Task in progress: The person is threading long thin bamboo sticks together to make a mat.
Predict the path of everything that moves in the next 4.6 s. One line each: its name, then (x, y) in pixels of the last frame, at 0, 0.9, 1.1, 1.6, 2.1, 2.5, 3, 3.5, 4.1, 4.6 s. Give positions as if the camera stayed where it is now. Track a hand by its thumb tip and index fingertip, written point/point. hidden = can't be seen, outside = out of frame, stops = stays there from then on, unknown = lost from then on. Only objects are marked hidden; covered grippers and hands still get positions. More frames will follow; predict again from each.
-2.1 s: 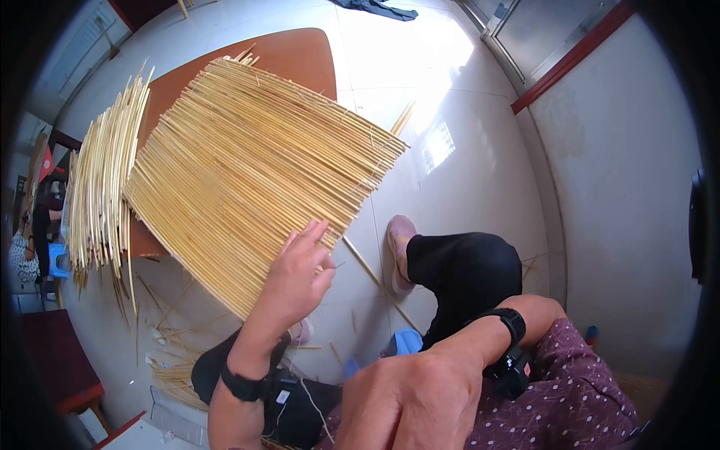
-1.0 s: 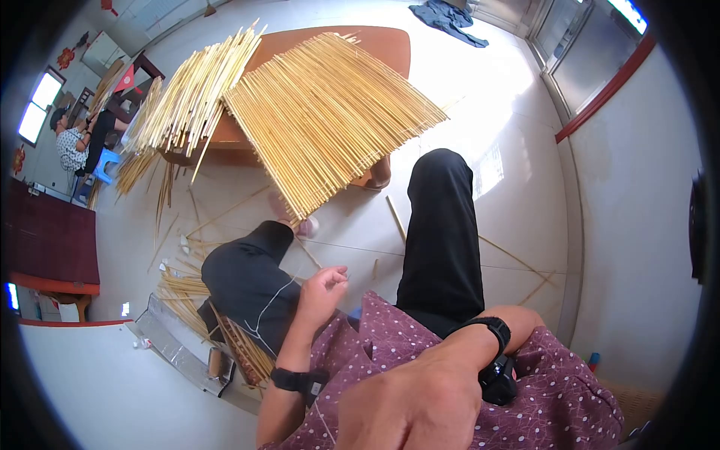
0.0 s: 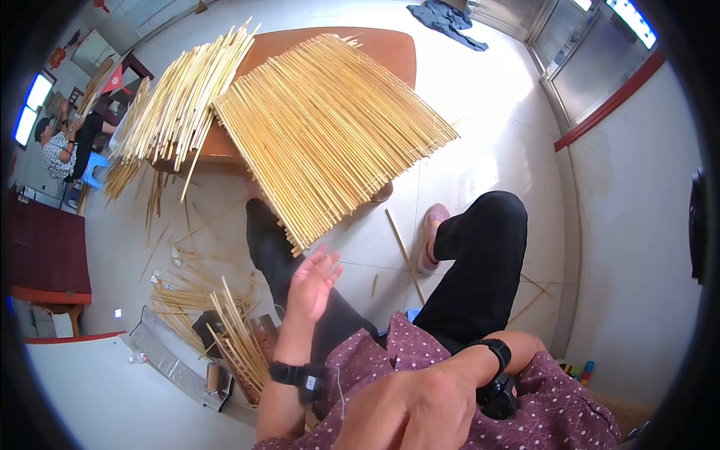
white thread: (340, 388) (372, 302) (375, 311) (360, 338) (382, 292) (360, 314) (356, 297) (359, 337) (406, 329) (402, 331)
left hand: (327, 263)/(328, 256) (265, 241)/(266, 237) (293, 269)/(295, 264) (339, 306)/(339, 300) (378, 297)/(379, 289) (370, 290)/(369, 280) (344, 281)/(344, 284) (347, 290)/(343, 295) (396, 280)/(386, 276) (388, 276)/(378, 281)
right hand: outside outside outside (393, 317)/(388, 322) (389, 275)/(387, 284) (376, 286)/(378, 295) (365, 284)/(370, 292) (359, 294)/(360, 303) (400, 278)/(398, 286) (400, 280)/(400, 289)

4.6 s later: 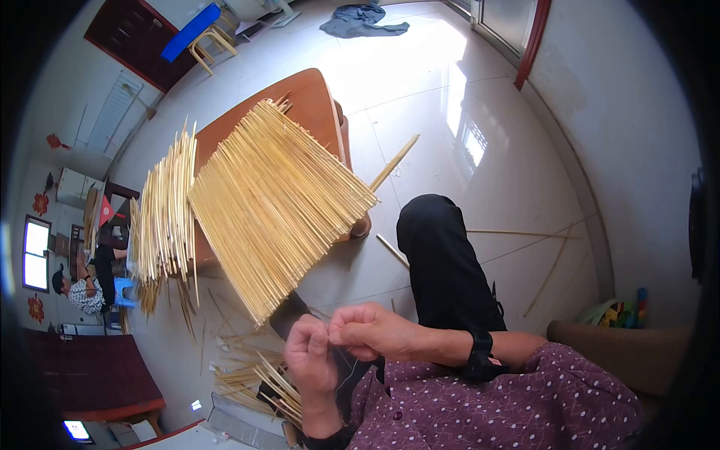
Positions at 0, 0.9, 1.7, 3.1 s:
white thread: (350, 372) (327, 334) (315, 341) (310, 341)
left hand: (320, 334)/(321, 338) (339, 340)/(342, 333) (328, 347)/(330, 342) (325, 347)/(327, 342)
right hand: (332, 334)/(338, 339) (326, 332)/(334, 332) (315, 337)/(323, 340) (314, 338)/(319, 340)

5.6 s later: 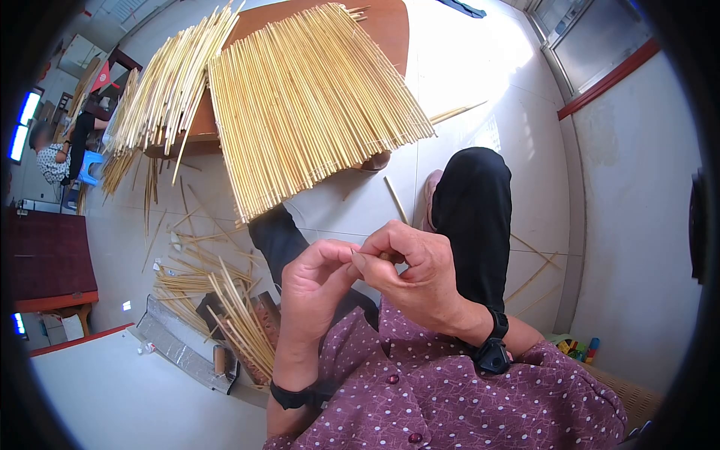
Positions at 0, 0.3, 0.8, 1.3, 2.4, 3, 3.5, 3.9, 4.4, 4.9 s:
white thread: (354, 256) (354, 256) (350, 256) (340, 290) (335, 293) (323, 297) (338, 310) (335, 308) stops
sewing needle: hidden hidden hidden (345, 240) (332, 255) (321, 259) hidden hidden hidden hidden
right hand: (364, 256)/(373, 256) (364, 257)/(370, 255) (361, 256)/(363, 255) (350, 265)/(352, 273) (341, 287)/(345, 291) (335, 292)/(340, 296) (334, 290)/(341, 297) (334, 289)/(338, 296) (333, 293)/(339, 299) (332, 285)/(336, 292)

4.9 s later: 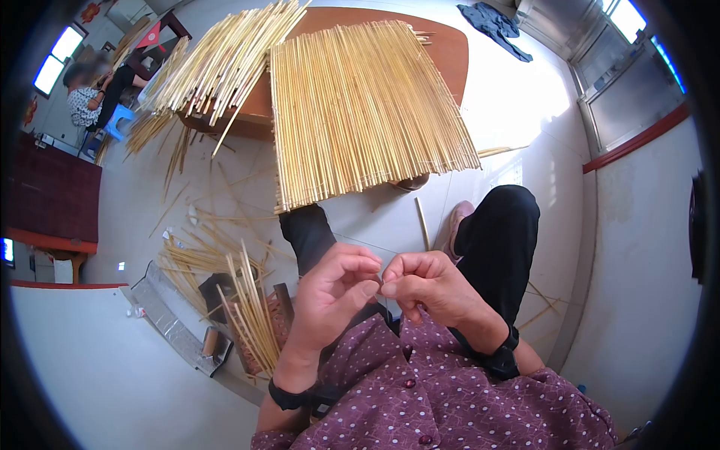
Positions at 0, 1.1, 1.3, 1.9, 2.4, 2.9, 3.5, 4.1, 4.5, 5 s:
white thread: (382, 301) (381, 284) (379, 287) (375, 308) (410, 315) (431, 322) (446, 279) (484, 233) (507, 196) (504, 208)
left hand: (375, 283)/(374, 272) (380, 292)/(381, 278) (376, 289)/(373, 284) (370, 278)/(368, 275) (403, 281)/(393, 273) (423, 270)/(409, 266) (357, 188)/(359, 196) (430, 148)/(432, 164) (471, 157)/(468, 156) (478, 168)/(478, 162)
right hand: (389, 281)/(390, 289) (388, 281)/(395, 292) (384, 280)/(388, 291) (393, 275)/(392, 281) (416, 281)/(412, 288) (436, 266)/(430, 278) (397, 187)/(398, 209) (460, 154)/(458, 167) (501, 141)/(495, 148) (496, 156)/(498, 158)

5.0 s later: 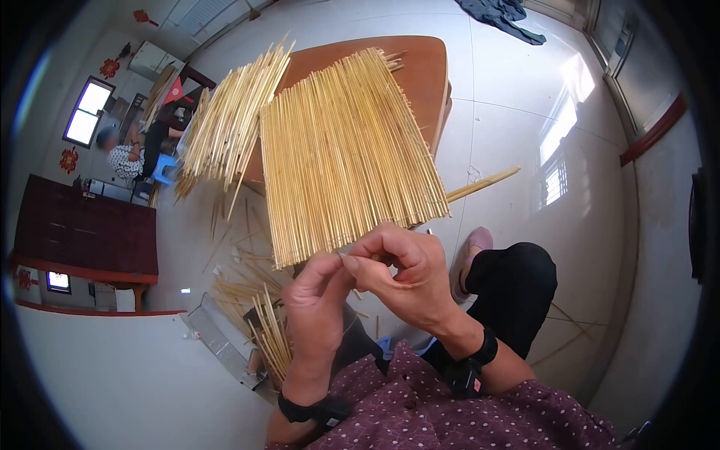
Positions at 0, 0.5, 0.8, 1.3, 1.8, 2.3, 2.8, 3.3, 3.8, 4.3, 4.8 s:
white thread: (348, 321) (348, 322) (346, 323) (345, 323) (344, 324) (343, 325) (343, 326) (339, 327) (325, 332) (295, 449) outside
sewing needle: (342, 256) (343, 259) (342, 260) (343, 262) (342, 263) (341, 264) (342, 266) (339, 267) (326, 275) (313, 321) (261, 329)
left hand: (351, 268)/(353, 260) (354, 272)/(353, 266) (352, 274)/(350, 266) (351, 274)/(349, 266) (352, 274)/(351, 264) (349, 274)/(347, 266) (350, 275)/(348, 265) (347, 277)/(344, 266) (334, 284)/(330, 272) (320, 331)/(321, 323) (270, 343)/(272, 334)

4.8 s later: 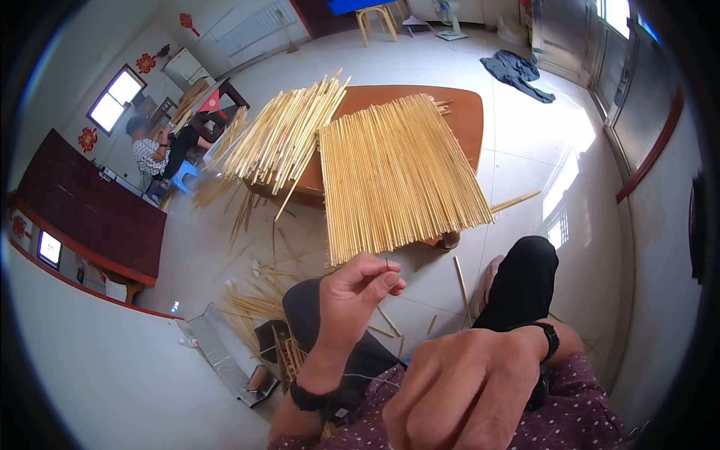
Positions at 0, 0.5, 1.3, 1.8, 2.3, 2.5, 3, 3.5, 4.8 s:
white thread: (371, 379) (323, 240) (360, 190) (372, 207) (373, 203) (371, 200) (367, 207) (360, 213) (372, 205)
sewing needle: (387, 264) (414, 178) (401, 165) (395, 160) (390, 156) (388, 155) (377, 154) hidden (384, 157)
left hand: (395, 278)/(397, 269) (411, 185)/(419, 183) (384, 160)/(389, 159) (399, 166)/(400, 165) (401, 164)/(403, 162) (396, 164)/(398, 160) (378, 157)/(378, 152) (370, 155)/(371, 159) (382, 158)/(385, 158)
right hand: outside (365, 299)/(355, 299) (378, 183)/(379, 189) (400, 146)/(399, 153) (397, 144)/(398, 152) (395, 143)/(393, 151) (384, 150)/(385, 159) (377, 156)/(378, 166) (390, 156)/(395, 157)

